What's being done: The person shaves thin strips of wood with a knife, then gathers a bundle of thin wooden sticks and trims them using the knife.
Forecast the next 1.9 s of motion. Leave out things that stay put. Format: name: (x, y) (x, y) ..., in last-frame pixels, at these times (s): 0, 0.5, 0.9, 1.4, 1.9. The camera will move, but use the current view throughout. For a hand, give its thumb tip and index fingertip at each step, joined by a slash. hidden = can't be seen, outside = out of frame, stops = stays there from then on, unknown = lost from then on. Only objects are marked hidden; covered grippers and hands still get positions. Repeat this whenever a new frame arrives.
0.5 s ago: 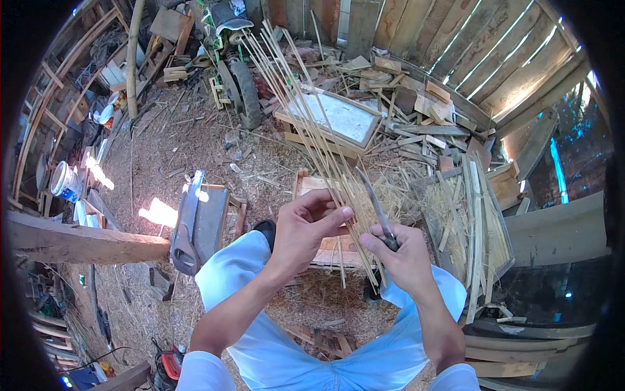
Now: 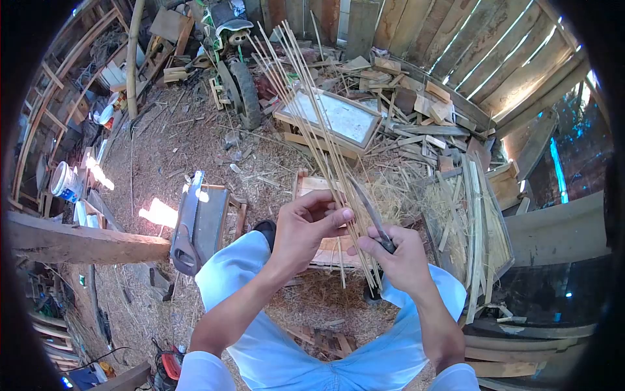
bundle of thin wooden sticks: (326, 156) (332, 156) (329, 158) (332, 165) (300, 152)
knife with a dark handle: (373, 215) (375, 214) (374, 212) (369, 211) (358, 218)
left hand: (348, 210)/(346, 194) (349, 210)/(348, 195) (349, 209)/(343, 191) (353, 213)/(350, 190) (326, 185)/(325, 170)
right hand: (363, 237)/(357, 237) (364, 235)/(360, 237) (362, 238)/(359, 242) (356, 237)/(353, 243) (350, 248)/(351, 255)

